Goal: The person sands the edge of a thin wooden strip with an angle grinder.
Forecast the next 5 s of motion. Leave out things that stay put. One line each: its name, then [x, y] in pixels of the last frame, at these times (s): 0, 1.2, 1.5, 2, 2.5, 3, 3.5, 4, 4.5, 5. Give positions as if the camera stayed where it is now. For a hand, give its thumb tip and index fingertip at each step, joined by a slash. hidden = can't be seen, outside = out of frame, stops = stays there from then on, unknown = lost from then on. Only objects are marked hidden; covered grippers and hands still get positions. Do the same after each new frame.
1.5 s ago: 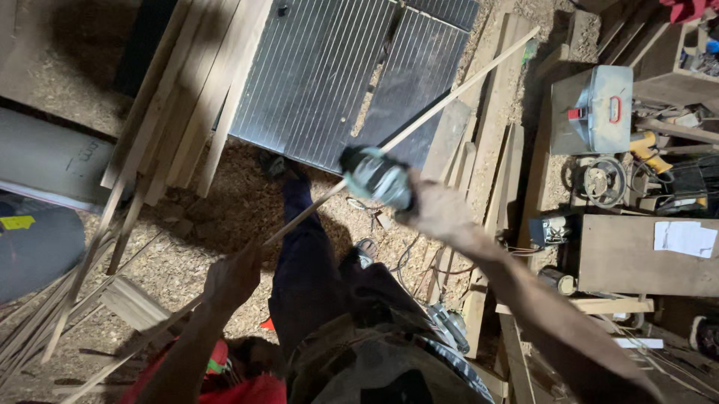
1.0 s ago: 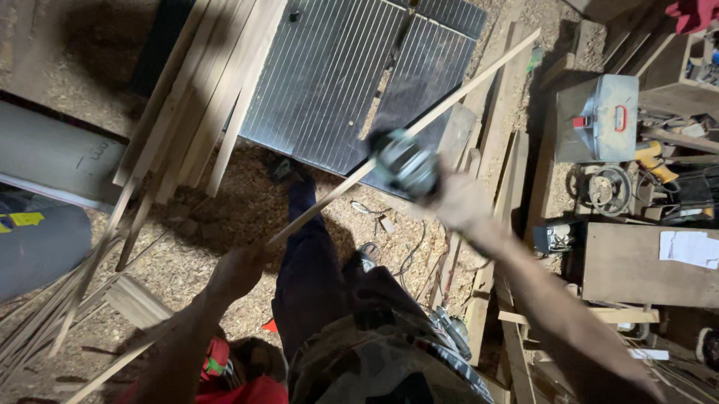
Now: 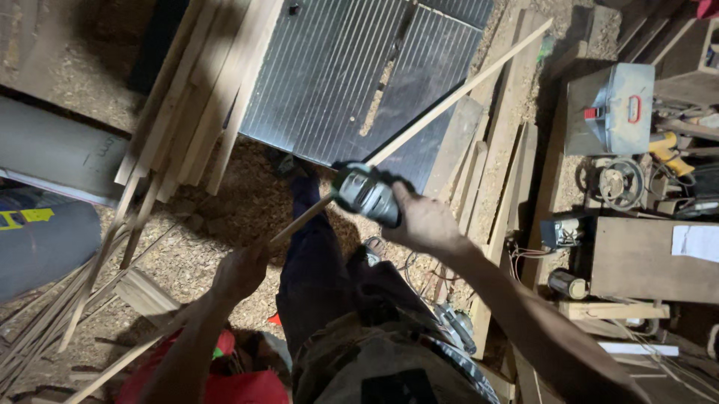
angle grinder: [384, 203] [482, 140] [525, 183] [530, 243] [432, 220] [495, 177] [548, 145] [438, 199] [550, 142] [461, 179]
thin wooden strip: [317, 208] [334, 198] [358, 178] [349, 183] [325, 222] [326, 215] stops
left hand: [268, 251]/[266, 243] [302, 241]/[299, 239] [343, 192]/[347, 189] [319, 220]/[313, 207] [294, 247]/[287, 248] [283, 253]/[277, 251] [278, 260]/[276, 250] [281, 257]/[274, 256] [279, 256]/[275, 249] [275, 256]/[270, 243]
right hand: [393, 227]/[397, 187] [467, 154]/[496, 117] [507, 194]/[532, 161] [513, 251]/[536, 225] [434, 250]/[450, 216] [485, 199]/[514, 164] [524, 151]/[558, 127] [447, 228]/[458, 195] [523, 152]/[569, 118] [468, 209]/[479, 183]

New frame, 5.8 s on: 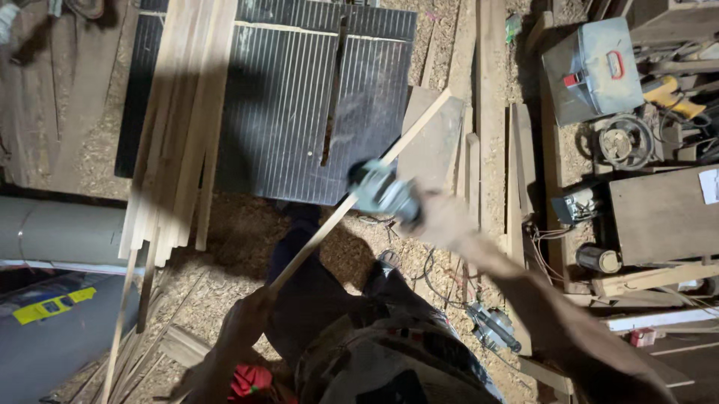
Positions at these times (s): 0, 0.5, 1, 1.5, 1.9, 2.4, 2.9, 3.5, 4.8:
angle grinder: [398, 200] [449, 154] [516, 139] [390, 227] [449, 161] [452, 153] [479, 120] [467, 145] [376, 206]
thin wooden strip: [306, 250] [308, 246] [304, 243] [296, 245] [304, 242] [308, 237] [317, 226] [308, 229] [295, 239]
left hand: [272, 296]/[272, 296] [270, 293]/[268, 293] [265, 293]/[262, 277] [262, 283]/[263, 268] [264, 285]/[266, 269] [265, 285]/[266, 265] [264, 286]/[267, 265] [259, 284]/[263, 256] [262, 280]/[265, 263]
right hand: [411, 224]/[419, 194] [449, 174]/[464, 144] [504, 143]/[523, 124] [397, 252]/[407, 216] [444, 184]/[464, 150] [447, 177]/[467, 142] [472, 143]/[493, 115] [464, 168]/[483, 135] [392, 225]/[397, 193]

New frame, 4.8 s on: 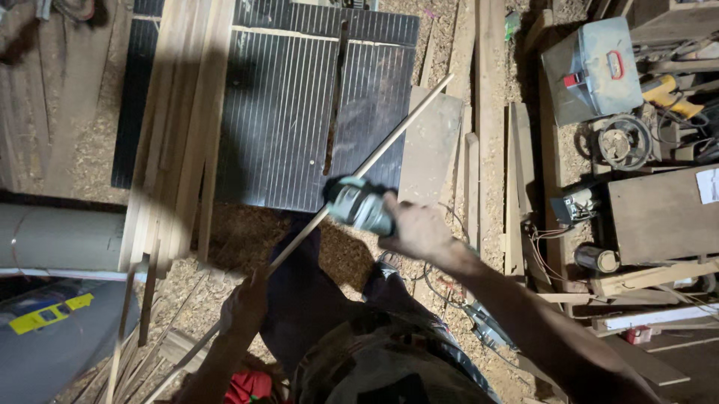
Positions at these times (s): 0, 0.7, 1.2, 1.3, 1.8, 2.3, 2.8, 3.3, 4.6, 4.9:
angle grinder: [375, 212] [434, 185] [407, 202] [435, 179] [423, 187] [468, 147] [398, 209] [542, 94] [468, 139] [499, 108]
thin wooden strip: [294, 244] [299, 242] [307, 246] [311, 245] [310, 246] [313, 241] [319, 235] [327, 222] [319, 221] [321, 223]
left hand: [261, 284]/[263, 268] [270, 286]/[271, 265] [274, 287]/[275, 273] [274, 287]/[276, 271] [278, 287]/[273, 268] [279, 283]/[276, 280] [281, 281]/[279, 280] [280, 279]/[279, 279] [270, 273]/[267, 262] [272, 271]/[268, 260]
right hand: [391, 231]/[396, 199] [426, 203]/[445, 164] [422, 228]/[429, 203] [440, 204]/[455, 174] [430, 212]/[445, 181] [454, 173]/[477, 137] [413, 233]/[414, 191] [518, 104]/[552, 76] [467, 167]/[484, 130] [495, 130]/[512, 98]

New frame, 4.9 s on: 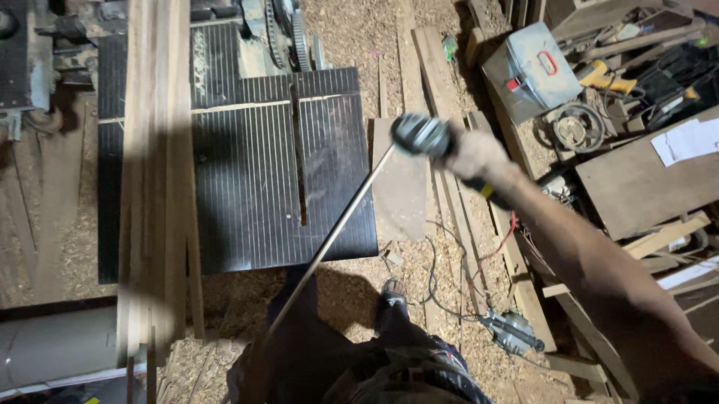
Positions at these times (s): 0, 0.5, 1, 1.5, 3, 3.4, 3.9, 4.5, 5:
angle grinder: [438, 141] [372, 189] [389, 277] [518, 272] [400, 271] [424, 258] [354, 291] [355, 283] [371, 224]
thin wooden strip: [306, 277] [271, 250] [227, 215] [167, 167] [337, 234] [341, 224] [342, 218] [344, 216] [344, 228]
right hand: [439, 163]/[447, 130] [367, 197]/[378, 182] [437, 259]/[441, 245] [509, 282]/[517, 275] [398, 295]/[404, 245] [421, 282]/[424, 240] [371, 315]/[372, 273] [364, 298]/[363, 260] [376, 242]/[379, 198]

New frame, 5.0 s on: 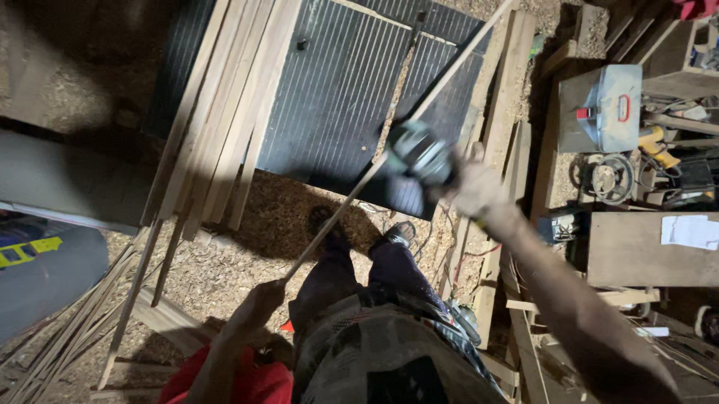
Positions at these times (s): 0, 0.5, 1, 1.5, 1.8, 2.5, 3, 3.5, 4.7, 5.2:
angle grinder: [434, 164] [447, 152] [388, 194] [470, 153] [422, 198] [433, 138] [381, 180] [443, 122] [409, 135] [367, 178]
thin wooden strip: [382, 159] [388, 151] [387, 146] [372, 145] [377, 138] [379, 135] [381, 127] [384, 127] [371, 128] [382, 122]
left hand: [282, 286]/[277, 300] [282, 290]/[278, 301] [274, 281]/[268, 312] [299, 255]/[300, 262] [273, 266]/[274, 270] [270, 268]/[266, 262] [266, 269]/[266, 260] [268, 268]/[267, 267] [243, 272]/[246, 244] [239, 270]/[243, 244]
right hand: [432, 182]/[451, 143] [439, 176]/[453, 134] [406, 206]/[414, 182] [459, 168]/[474, 130] [418, 219]/[434, 185] [428, 165]/[447, 121] [396, 200]/[404, 161] [438, 153]/[454, 104] [417, 170]/[429, 132] [387, 206]/[392, 167]

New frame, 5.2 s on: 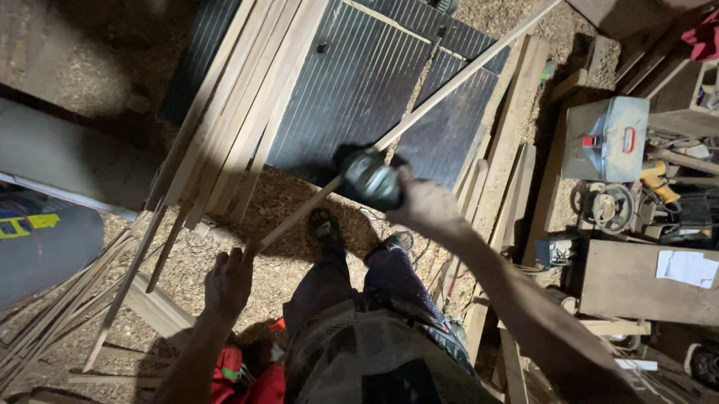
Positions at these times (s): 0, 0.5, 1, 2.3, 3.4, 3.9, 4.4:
angle grinder: [382, 185] [478, 138] [410, 167] [563, 340] [518, 220] [587, 232] [544, 283]
thin wooden strip: [399, 129] [403, 128] [405, 121] [438, 143] [427, 206] [422, 213] [400, 211]
left hand: [245, 264]/[251, 239] [248, 258]/[255, 239] [245, 262]/[252, 236] [406, 173]/[404, 161] [374, 250]/[367, 242] [360, 261]/[357, 241] [342, 247]/[342, 236]
right hand: [400, 214]/[407, 176] [464, 152]/[492, 119] [415, 196]/[430, 165] [552, 333]/[576, 328] [512, 245]/[534, 223] [573, 237]/[598, 224] [531, 291]/[557, 266]

